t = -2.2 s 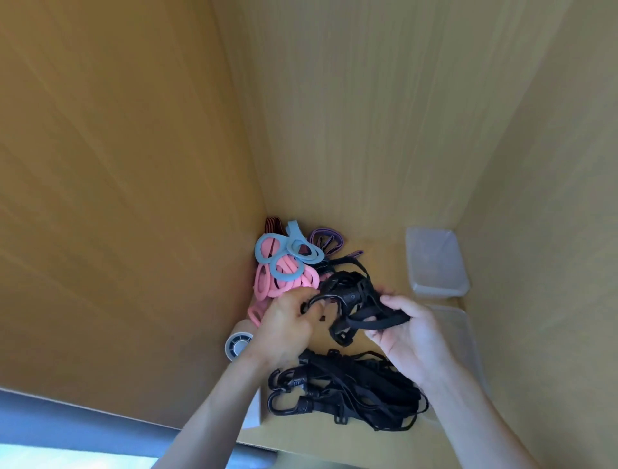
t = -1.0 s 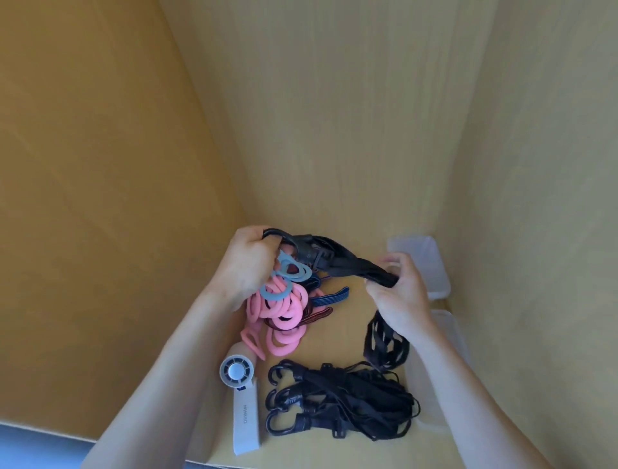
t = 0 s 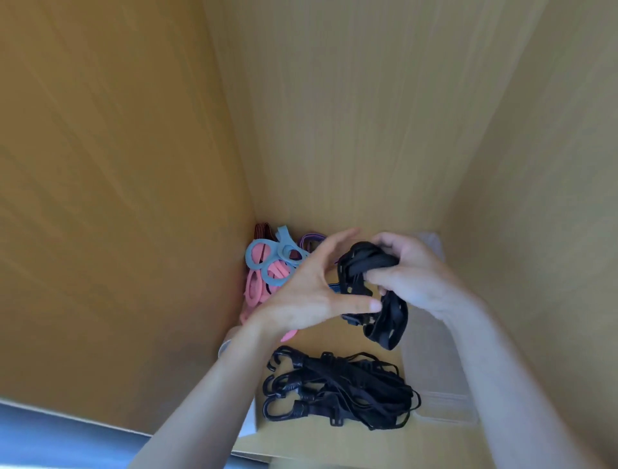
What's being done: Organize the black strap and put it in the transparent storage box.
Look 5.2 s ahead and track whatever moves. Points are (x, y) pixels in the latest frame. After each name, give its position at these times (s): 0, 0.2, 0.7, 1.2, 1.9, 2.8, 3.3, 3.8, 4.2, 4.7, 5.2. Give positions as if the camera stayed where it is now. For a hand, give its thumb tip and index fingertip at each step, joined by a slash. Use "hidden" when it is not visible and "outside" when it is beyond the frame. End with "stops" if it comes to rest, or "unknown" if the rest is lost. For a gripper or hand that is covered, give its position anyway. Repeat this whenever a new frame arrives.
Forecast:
black strap with hook: (369, 271) (357, 267) (327, 288) (352, 305) (345, 353) (338, 377) stops
blue striped strap: (333, 286) (333, 286) (333, 286) (333, 286) (333, 286) (333, 286) (333, 286) (333, 286) (316, 267) (314, 266) (315, 251)
purple striped strap: (312, 241) (312, 241) (312, 241) (312, 241) (312, 241) (312, 241) (312, 241) (312, 241) (312, 241) (312, 241) (324, 273)
left hand: (376, 305)/(361, 236) (351, 291)/(350, 276) (323, 261)/(334, 270) (343, 274)/(340, 269) (317, 377)/(319, 362) (335, 404)/(332, 355) (336, 404)/(329, 341) (316, 363)/(302, 311) (294, 344)/(294, 308) (284, 346)/(282, 315) (288, 327)/(292, 307)
right hand: (364, 277)/(354, 257) (361, 280)/(357, 246) (315, 300)/(315, 279) (336, 293)/(332, 291) (355, 340)/(367, 328) (351, 373)/(349, 361) (344, 346)/(343, 327) (334, 302)/(328, 291) (325, 289)/(314, 260) (312, 288)/(306, 262) (316, 263)/(318, 247)

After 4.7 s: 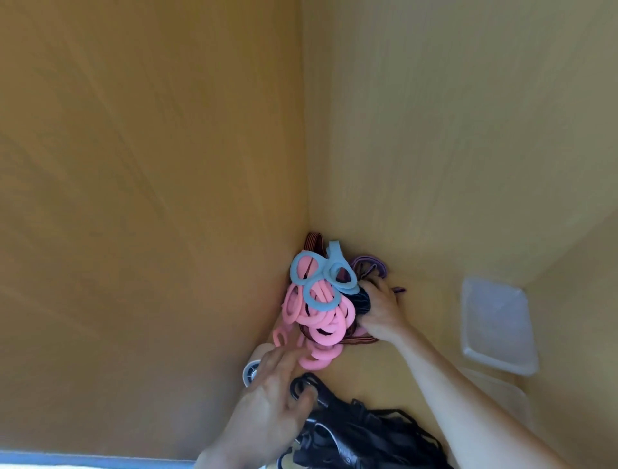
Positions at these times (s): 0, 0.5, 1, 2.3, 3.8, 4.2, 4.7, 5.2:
blue striped strap: (361, 300) (366, 285) (393, 237) (474, 285) (461, 302) (440, 277) (460, 284) (473, 276)
purple striped strap: (369, 268) (370, 306) (395, 310) (390, 318) (384, 324) (367, 267) (404, 255) (438, 234)
left hand: (312, 389)/(317, 351) (321, 369)/(330, 346) (336, 326)/(347, 323) (412, 284)/(428, 268) (382, 252)/(395, 253) (374, 172)/(391, 172) (444, 160)/(463, 157) (502, 151)/(534, 141)
right hand: (354, 317)/(352, 286) (363, 293)/(369, 275) (396, 245)/(398, 252) (466, 289)/(468, 291) (489, 357)/(481, 340) (496, 374)/(499, 381) (468, 357)/(471, 346) (466, 193)/(486, 199)

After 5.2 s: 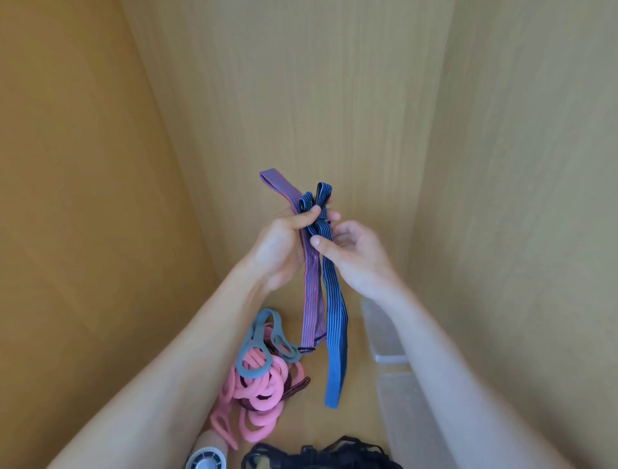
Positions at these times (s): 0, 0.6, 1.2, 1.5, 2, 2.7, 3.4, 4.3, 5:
blue striped strap: (334, 290) (327, 280) (332, 290) (333, 279) (323, 280) (332, 272) (332, 287) (338, 297) (324, 264)
purple striped strap: (311, 271) (303, 270) (302, 269) (303, 267) (299, 268) (302, 265) (291, 263) (293, 263) (296, 269)
left hand: (318, 211)/(334, 201) (295, 185)/(320, 200) (294, 180)/(324, 203) (290, 179)/(322, 200) (288, 178)/(323, 199) (298, 174)/(313, 199) (316, 202)/(310, 202) (307, 187)/(311, 194) (310, 191)/(335, 198)
right hand: (312, 239)/(323, 239) (307, 230)/(305, 230) (304, 234)/(309, 240) (317, 213)/(319, 225) (315, 214)/(322, 227) (314, 219)/(335, 236) (330, 204)/(335, 225) (334, 206)/(330, 224) (313, 225)/(319, 222)

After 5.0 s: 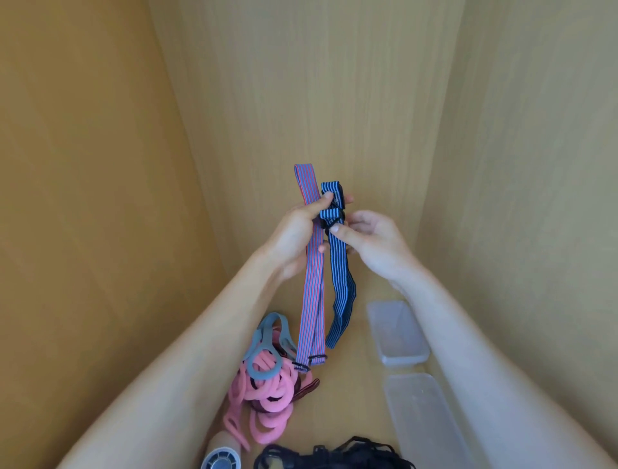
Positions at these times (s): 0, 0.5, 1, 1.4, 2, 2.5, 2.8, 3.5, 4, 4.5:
blue striped strap: (340, 266) (372, 298) (343, 211) (363, 192) (344, 276) (356, 259) (365, 263) (366, 259) (358, 240) (350, 260)
purple striped strap: (314, 271) (314, 274) (319, 328) (341, 309) (331, 279) (347, 237) (352, 269) (349, 289) (368, 242) (355, 276)
left hand: (328, 196)/(351, 203) (327, 204)/(338, 217) (318, 257)/(330, 280) (302, 243)/(339, 257) (327, 195)/(337, 203) (384, 225)/(365, 243) (396, 246)/(378, 255) (386, 240)/(389, 232) (375, 321)/(367, 309) (352, 321)/(348, 328)
right hand: (330, 228)/(335, 226) (350, 211)/(352, 214) (342, 161)/(344, 157) (368, 179)/(370, 175) (374, 352)/(365, 339) (387, 212)/(380, 217) (368, 196)/(376, 185) (354, 207)/(370, 197) (340, 170)/(361, 157) (350, 192)/(359, 168)

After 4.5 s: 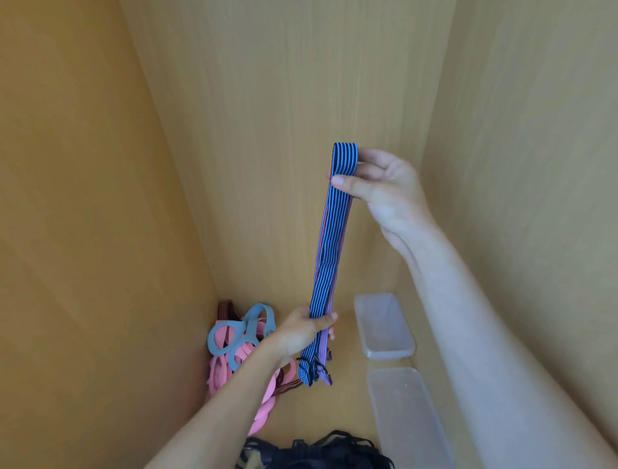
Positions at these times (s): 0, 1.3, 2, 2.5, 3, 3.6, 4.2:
blue striped strap: (329, 256) (327, 352) (321, 369) stops
purple striped strap: (331, 276) (321, 356) (318, 374) stops
red and black striped strap: (287, 386) (287, 386) (287, 386) (280, 378) (247, 353) (247, 291) (274, 226)
left hand: (335, 317)/(331, 324) (318, 396)/(323, 347) (224, 401)/(241, 376) (229, 422)/(245, 397) (238, 405)/(249, 388) (239, 374)/(238, 353) (269, 252)/(274, 246)
right hand: (331, 183)/(342, 157) (315, 309)/(326, 302) (299, 341)/(293, 337) (268, 385)/(275, 373) (249, 340)/(251, 328) (260, 276)/(265, 271) (304, 208)/(295, 211)

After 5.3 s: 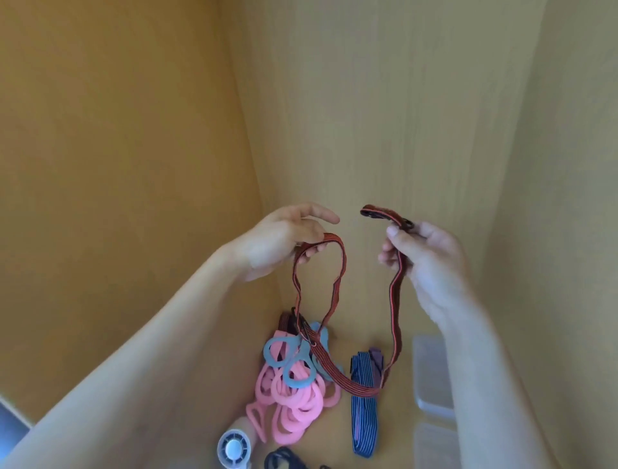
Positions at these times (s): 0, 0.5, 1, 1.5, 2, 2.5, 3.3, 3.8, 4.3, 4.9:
red and black striped strap: (343, 329) (327, 298) (311, 339) (316, 304) (347, 296) (323, 318) (350, 356) (352, 375) (350, 377) (347, 370)
left hand: (318, 241)/(337, 226) (320, 222)/(341, 243) (324, 233)/(342, 276) (322, 234)/(335, 255) (323, 325)/(318, 331) (312, 280)/(303, 294) (326, 317)/(336, 318) (336, 386)/(347, 361) (338, 391)/(350, 366) (273, 401)/(279, 387)
right hand: (387, 231)/(387, 229) (330, 256)/(296, 257) (301, 283)/(292, 255) (319, 327)/(319, 329) (368, 279)/(354, 290) (328, 330)/(317, 333) (338, 352)/(333, 363) (342, 354)/(338, 358) (336, 347)/(329, 352) (286, 328)/(280, 337)

